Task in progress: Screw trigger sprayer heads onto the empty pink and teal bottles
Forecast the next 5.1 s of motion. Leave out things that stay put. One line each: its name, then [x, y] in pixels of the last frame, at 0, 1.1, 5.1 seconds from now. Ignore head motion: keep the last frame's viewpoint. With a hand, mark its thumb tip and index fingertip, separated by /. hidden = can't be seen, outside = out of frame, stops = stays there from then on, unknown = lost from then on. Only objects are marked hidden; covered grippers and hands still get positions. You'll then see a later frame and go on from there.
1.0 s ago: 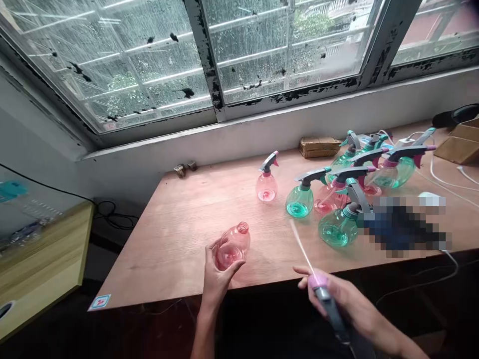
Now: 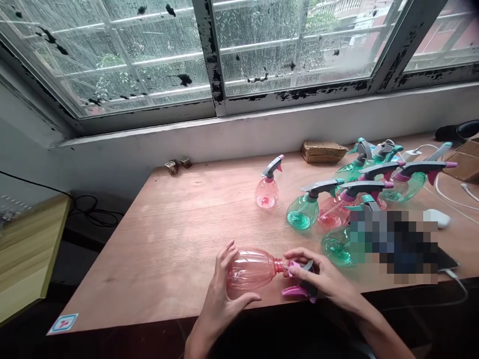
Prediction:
clear pink bottle: [252, 270] [259, 256] hidden
pink and grey sprayer head: [303, 279] [303, 266] hidden
left hand: [257, 292]/[239, 250] [257, 276]/[231, 235] unknown
right hand: [294, 268]/[287, 255] [291, 265]/[291, 263] unknown

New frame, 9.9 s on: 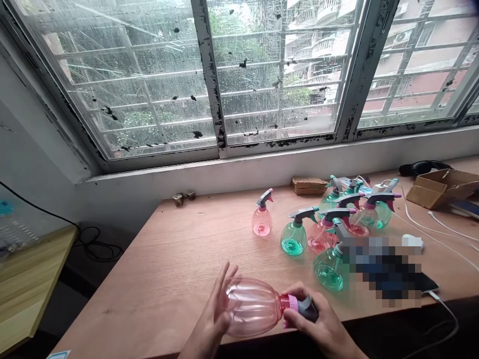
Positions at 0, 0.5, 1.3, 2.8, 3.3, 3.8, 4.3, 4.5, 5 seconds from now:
clear pink bottle: [253, 307] [252, 321] [248, 304] stops
pink and grey sprayer head: [303, 308] [299, 312] [299, 318] [298, 303] [295, 309] [294, 308] [297, 315] [292, 306] [295, 308]
left hand: [223, 305]/[230, 265] [243, 343]/[243, 285] [218, 283]/[235, 268] [228, 300]/[232, 263] [237, 304]/[237, 266] [232, 286]/[239, 268] [227, 287]/[238, 266] [238, 307]/[238, 268] [234, 299]/[238, 268]
right hand: [284, 312]/[283, 307] [286, 308]/[284, 307] [280, 324]/[278, 313] [281, 303]/[281, 301] [278, 301]/[278, 305] [276, 308]/[278, 306] [279, 322]/[279, 309] [278, 300]/[278, 304] [279, 306]/[279, 305]

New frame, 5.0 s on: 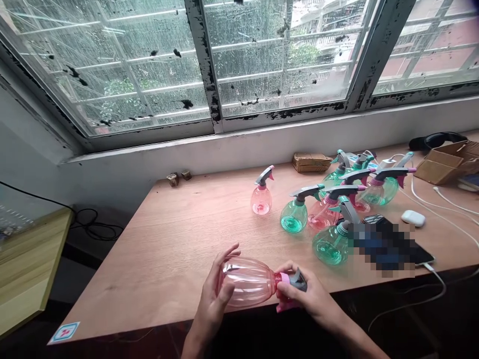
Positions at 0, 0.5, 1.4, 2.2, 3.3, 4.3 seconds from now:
clear pink bottle: [248, 282] [249, 285] [252, 271] [249, 277] [247, 267] [247, 277]
pink and grey sprayer head: [293, 285] [294, 285] [301, 278] [297, 280] [293, 288] [297, 289]
left hand: [231, 281]/[235, 250] [234, 286]/[236, 249] [223, 266]/[230, 244] [236, 267]/[237, 247] [217, 263]/[226, 242] [221, 272]/[223, 241]

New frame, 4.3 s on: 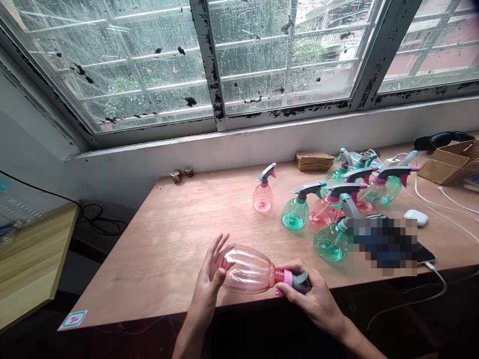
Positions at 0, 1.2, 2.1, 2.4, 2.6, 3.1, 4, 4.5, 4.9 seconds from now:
clear pink bottle: [249, 270] [251, 268] [260, 256] [251, 275] [249, 274] [252, 285] [255, 258] [267, 228] [273, 210]
pink and grey sprayer head: [297, 282] [298, 282] [300, 282] [295, 285] [293, 277] [299, 287] [259, 229] [272, 203] [280, 185]
left hand: [224, 264]/[225, 236] [230, 272]/[232, 239] [240, 274]/[241, 258] [224, 262]/[233, 242] [243, 266]/[238, 250] [223, 268]/[234, 253] [261, 269]/[248, 239] unknown
right hand: [277, 286]/[278, 275] [278, 284]/[280, 275] [285, 260]/[283, 268] [278, 294]/[278, 279] [275, 280]/[277, 281] [280, 287]/[281, 285] unknown

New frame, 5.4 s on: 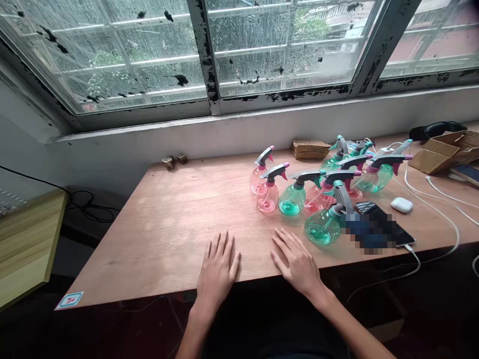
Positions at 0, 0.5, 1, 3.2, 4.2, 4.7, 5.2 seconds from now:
clear teal bottle: [323, 227] [323, 227] [323, 227] [194, 272] [180, 221] stops
teal and grey sprayer head: [342, 197] [342, 197] [342, 197] [314, 243] hidden [317, 222] [317, 222]
clear teal bottle: [292, 200] [292, 200] [292, 200] [292, 200] [285, 237] hidden hidden
teal and grey sprayer head: [308, 177] [308, 177] [308, 177] [308, 177] [312, 222] [256, 286] [313, 239]
left hand: [238, 254]/[235, 234] [239, 253]/[235, 234] [238, 253]/[235, 233] [186, 267]/[195, 249] [298, 244]/[284, 215] unknown
right hand: [276, 251]/[272, 235] [276, 251]/[271, 236] [276, 251]/[270, 234] [323, 254]/[311, 245] [312, 212]/[312, 219] [286, 319]/[270, 334] [309, 243]/[309, 241]

